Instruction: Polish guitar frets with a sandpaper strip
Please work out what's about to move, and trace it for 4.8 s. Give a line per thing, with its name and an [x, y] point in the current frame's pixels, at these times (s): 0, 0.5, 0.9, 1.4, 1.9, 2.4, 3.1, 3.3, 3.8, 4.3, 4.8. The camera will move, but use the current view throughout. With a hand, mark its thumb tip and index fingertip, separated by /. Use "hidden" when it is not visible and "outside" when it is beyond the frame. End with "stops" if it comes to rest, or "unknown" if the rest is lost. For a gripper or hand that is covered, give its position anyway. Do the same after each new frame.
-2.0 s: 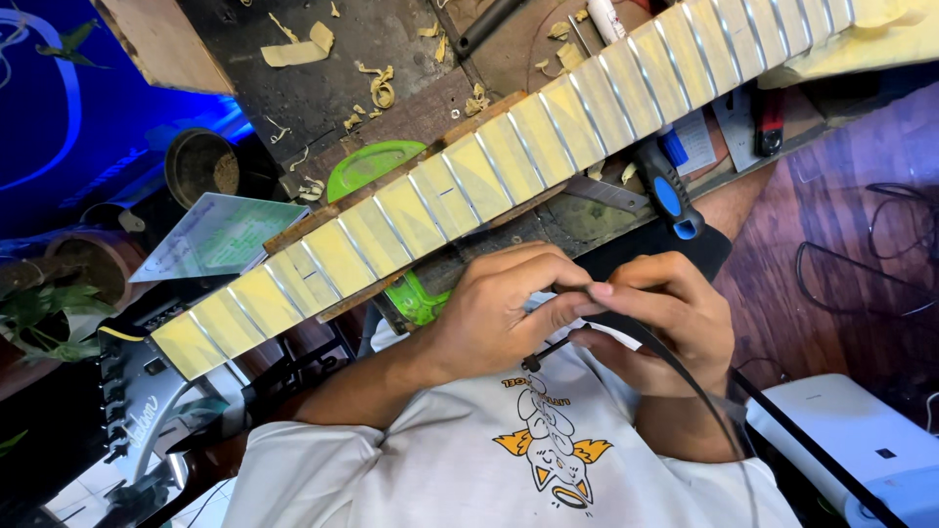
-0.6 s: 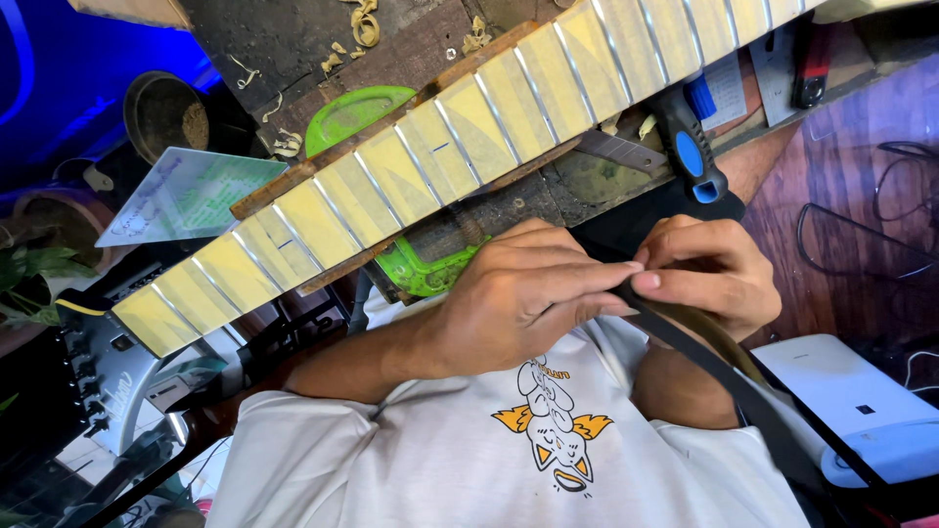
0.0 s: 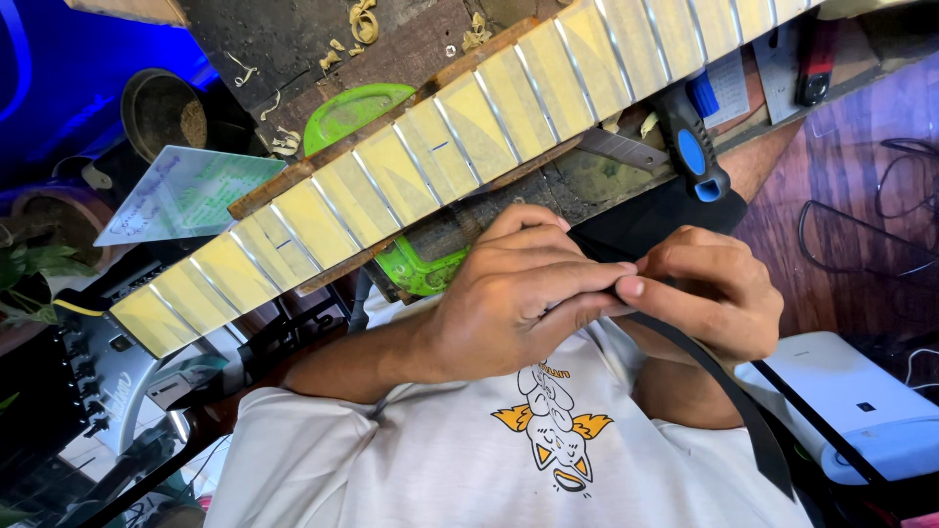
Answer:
gray sandpaper strip with yellow backing: [704, 359] [697, 372] [681, 390] [685, 353] [687, 351] [712, 313] [704, 241] [705, 240] [707, 350] [737, 383] [678, 390]
left hand: [622, 301]/[633, 272] [622, 317]/[638, 300] [622, 326]/[638, 316] [623, 295]/[649, 289] [627, 306]/[652, 287] [624, 290]/[650, 266] [609, 292]/[653, 262] [623, 303]/[656, 261] [592, 317]/[627, 298] [610, 349]/[639, 330] [569, 336]/[603, 304]
right hand: [611, 291]/[625, 279] [620, 324]/[640, 304] [648, 340]/[649, 312] [661, 307]/[651, 265] [650, 307]/[649, 269] [731, 306]/[685, 312] [716, 376]/[657, 301] [702, 382]/[658, 297] [659, 332]/[659, 282] [662, 343]/[636, 320] [621, 322]/[609, 280]

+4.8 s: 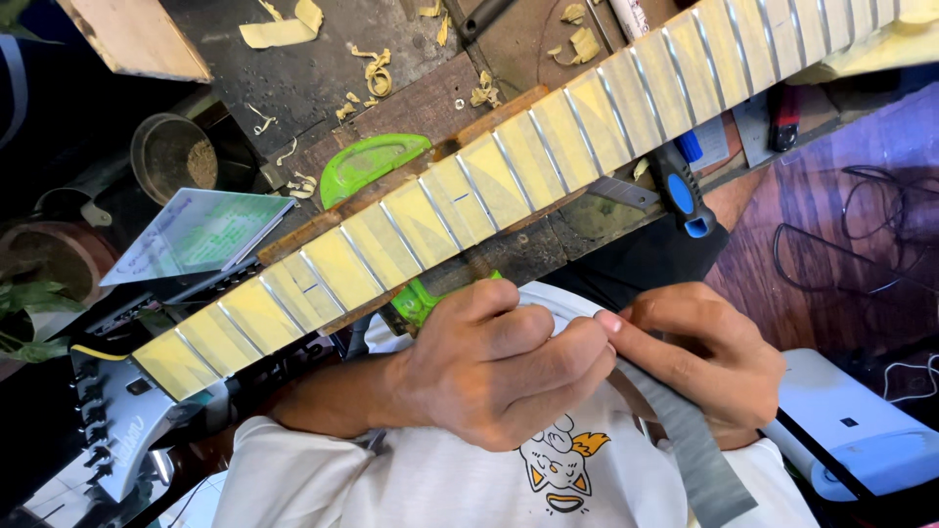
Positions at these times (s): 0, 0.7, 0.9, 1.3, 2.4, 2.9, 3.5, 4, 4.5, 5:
gray sandpaper strip with yellow backing: [679, 421] [722, 301] [705, 287] [675, 272] [642, 290] [644, 293] [601, 278] [571, 224] [536, 172] [542, 172]
left hand: [580, 374]/[606, 341] [500, 234]/[455, 151] [513, 233]/[460, 147] [515, 243]/[468, 146] [511, 244]/[459, 151] [513, 244]/[461, 153] [528, 243]/[452, 124] [491, 210]/[446, 136] [495, 226]/[447, 146] [465, 199]/[446, 145]
right hand: [623, 356]/[609, 317] [616, 199]/[638, 193] [609, 182]/[629, 173] [600, 164]/[614, 157] [591, 153]/[604, 145] [593, 157]/[604, 152] [581, 135]/[595, 128] [570, 101]/[583, 98] [555, 86]/[573, 79] [558, 82]/[571, 82]

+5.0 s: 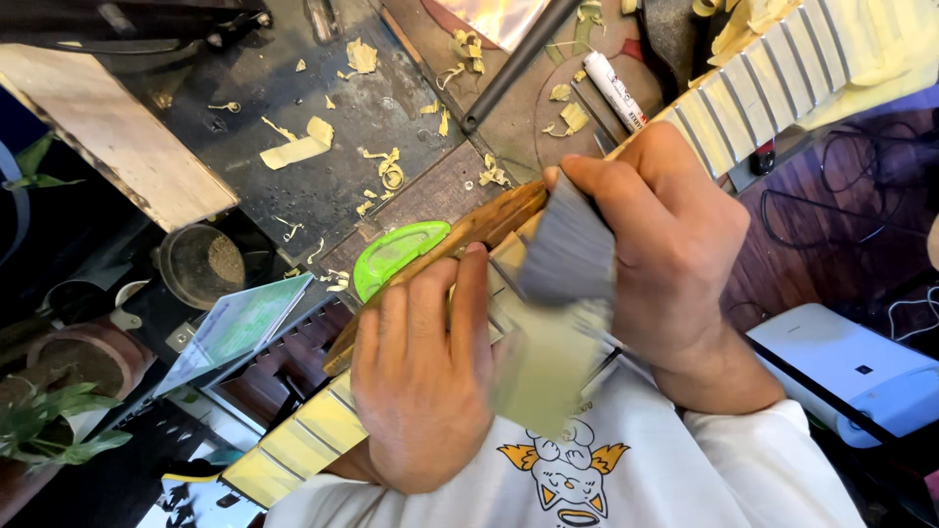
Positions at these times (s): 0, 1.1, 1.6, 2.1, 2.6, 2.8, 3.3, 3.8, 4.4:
gray sandpaper strip with yellow backing: [565, 261] [683, 367] [720, 335] [683, 357] [634, 346] [599, 301] [632, 356] [659, 362] [588, 300]
left hand: [505, 302]/[475, 250] [536, 322]/[474, 250] [533, 324]/[472, 250] [534, 324]/[470, 248] [531, 328]/[472, 248] [532, 332]/[471, 251] [526, 324]/[471, 254] [537, 326]/[473, 251] [540, 329]/[471, 251]
right hand: [566, 184]/[578, 181] [622, 256]/[631, 247] [614, 254]/[628, 249] [605, 238]/[618, 237] [598, 220]/[606, 219] [583, 208]/[589, 205] [592, 233]/[604, 226] [608, 233]/[617, 227] [579, 194]/[595, 192]

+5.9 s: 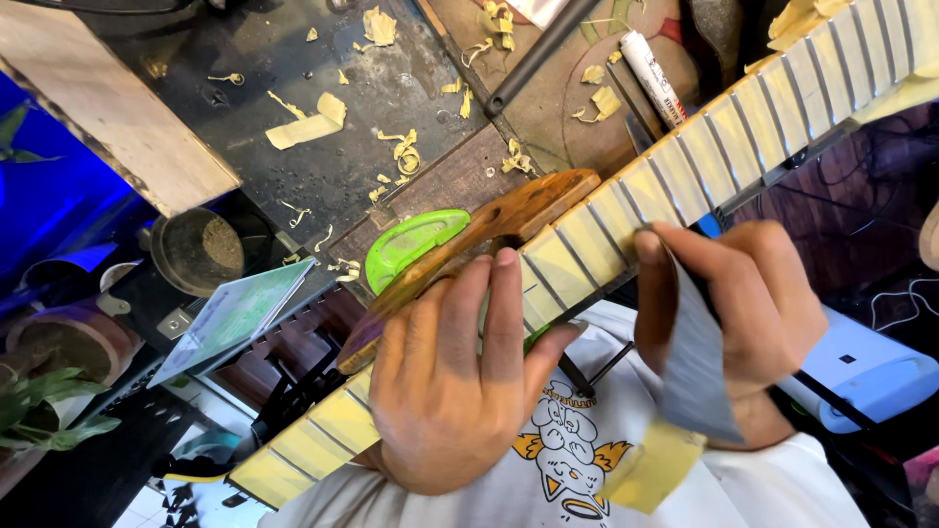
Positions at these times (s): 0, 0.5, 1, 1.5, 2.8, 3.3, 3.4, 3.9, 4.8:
gray sandpaper strip with yellow backing: [693, 359] [634, 293] [603, 280] [778, 369] [676, 361] [678, 364] [614, 301] [599, 270] [609, 287]
left hand: [584, 335]/[505, 253] [554, 309]/[501, 256] [546, 309]/[506, 257] [586, 322]/[507, 251] [584, 326]/[505, 253] [588, 324]/[509, 255] [566, 318]/[512, 254] [546, 316]/[507, 255] [544, 311]/[507, 258]
right hand: [642, 213]/[652, 213] [624, 181]/[631, 184] [623, 192]/[627, 192] [691, 266]/[701, 262] [637, 230]/[647, 216] [637, 236]/[647, 216] [620, 208]/[631, 188] [613, 199]/[622, 186] [622, 208]/[628, 187]

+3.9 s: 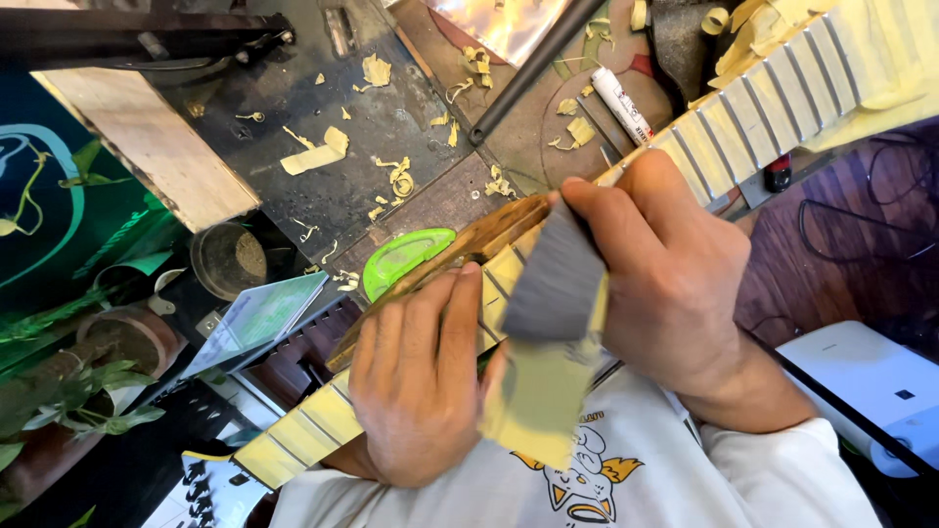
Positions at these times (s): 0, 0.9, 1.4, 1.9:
gray sandpaper strip with yellow backing: [558, 286] [567, 302] [615, 372] [655, 406]
left hand: [499, 326]/[471, 270] [503, 322]/[474, 273] [528, 330]/[474, 273] [538, 330]/[475, 272]
right hand: [570, 221]/[578, 209] [579, 229]/[585, 210] [592, 255]/[599, 240] [626, 289]/[636, 282]

